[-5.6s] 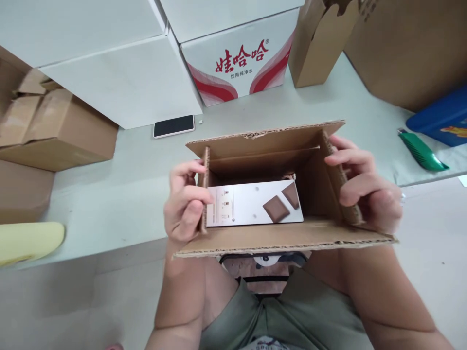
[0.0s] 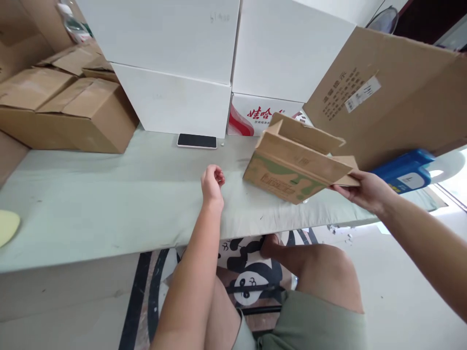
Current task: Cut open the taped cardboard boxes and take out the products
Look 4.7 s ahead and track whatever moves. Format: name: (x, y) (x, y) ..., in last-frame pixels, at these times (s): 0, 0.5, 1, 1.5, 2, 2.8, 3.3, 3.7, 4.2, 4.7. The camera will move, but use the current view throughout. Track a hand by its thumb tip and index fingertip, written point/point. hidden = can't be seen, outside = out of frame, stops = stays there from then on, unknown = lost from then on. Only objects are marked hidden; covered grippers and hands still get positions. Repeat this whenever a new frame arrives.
cardboard box with green print: (296, 162) (333, 145) (327, 135) (318, 126) (311, 119) stops
plain taped cardboard box: (91, 115) (91, 115) (91, 115) (91, 115) (91, 115) (83, 119) (103, 131) (219, 177) (268, 185) (269, 186)
white utility knife: hidden (328, 201) (328, 201) (328, 201) (328, 201) (328, 201) (328, 201) (328, 201) (328, 201) (321, 192)
left hand: (217, 165)/(217, 172) (223, 163)/(225, 170) (220, 160)/(222, 168) (221, 161)/(222, 167) (218, 163)/(221, 169) (142, 175)/(146, 180) (121, 180)/(124, 189) (181, 173)/(174, 162) (248, 178)/(242, 162) (249, 176)/(246, 165)
right hand: (345, 172)/(338, 167) (357, 167)/(352, 160) (344, 150)/(344, 146) unknown

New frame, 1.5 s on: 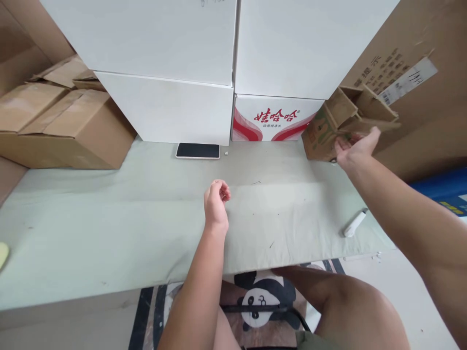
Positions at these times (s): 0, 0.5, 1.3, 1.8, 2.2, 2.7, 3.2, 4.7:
cardboard box with green print: (345, 127) (335, 117) stops
plain taped cardboard box: (82, 128) (82, 128) (73, 136) (94, 148) (219, 205) (280, 208) (282, 209) (295, 216)
white utility knife: (355, 223) (355, 223) (355, 223) (355, 223) (355, 223) (355, 223) (348, 211) (384, 240)
left hand: (222, 181)/(224, 189) (218, 184)/(222, 191) (128, 204)/(130, 212) (101, 213)/(103, 227) (170, 205)/(162, 190) (255, 205)/(247, 182) (256, 205)/(252, 187) (268, 216)/(260, 205)

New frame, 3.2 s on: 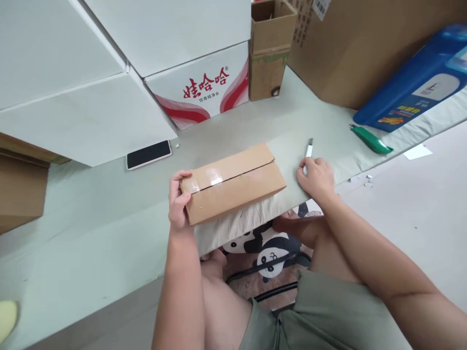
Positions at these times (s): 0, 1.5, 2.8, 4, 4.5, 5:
plain taped cardboard box: (232, 184) (224, 186) (227, 187) (242, 187) (245, 187) (233, 190)
white utility knife: (308, 157) (276, 188) (270, 189) (289, 149) (270, 151) (270, 151)
left hand: (190, 193)/(186, 176) (205, 198)/(198, 191) (204, 198)/(196, 191) (178, 182)/(188, 185) (212, 189)/(213, 189) (167, 197)/(182, 213)
right hand: (299, 169)/(299, 166) (253, 192)/(254, 196) (246, 189)/(244, 195) (284, 161)/(281, 158) (275, 162)/(279, 165) (285, 176)/(264, 186)

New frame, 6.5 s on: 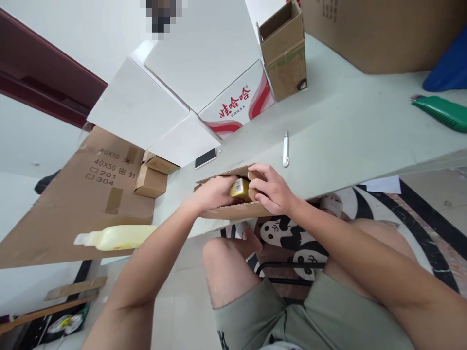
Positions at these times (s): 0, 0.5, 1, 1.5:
plain taped cardboard box: (233, 194) (238, 183) (229, 160) (229, 160)
yellow cream puff snack box: (239, 190) (177, 155) (206, 219) (223, 211)
left hand: (239, 199)/(236, 192) (167, 165)/(155, 151) (199, 198)/(202, 191) (201, 222)/(193, 194)
right hand: (255, 194)/(250, 194) (251, 183)/(247, 181) (244, 188)/(240, 177) (239, 205)/(246, 201)

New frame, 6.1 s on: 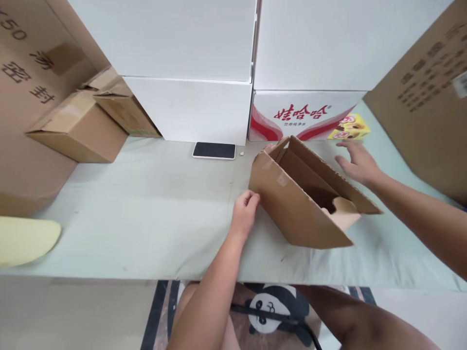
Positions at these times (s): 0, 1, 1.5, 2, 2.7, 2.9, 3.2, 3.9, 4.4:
plain taped cardboard box: (305, 194) (371, 153) (392, 139) (388, 129) (375, 123) (375, 123) (375, 123) (375, 123) hidden
plain taped cardboard box: (80, 127) (80, 127) (80, 127) (80, 127) (80, 127) (80, 127) (80, 127) (82, 131) (101, 133)
left hand: (259, 194)/(258, 204) (258, 198)/(259, 207) (261, 197)/(260, 206) (262, 196)/(261, 204) (262, 195)/(262, 205) (262, 196)/(261, 204) (246, 200)/(246, 211) (160, 199)/(161, 218) (148, 207)/(146, 222)

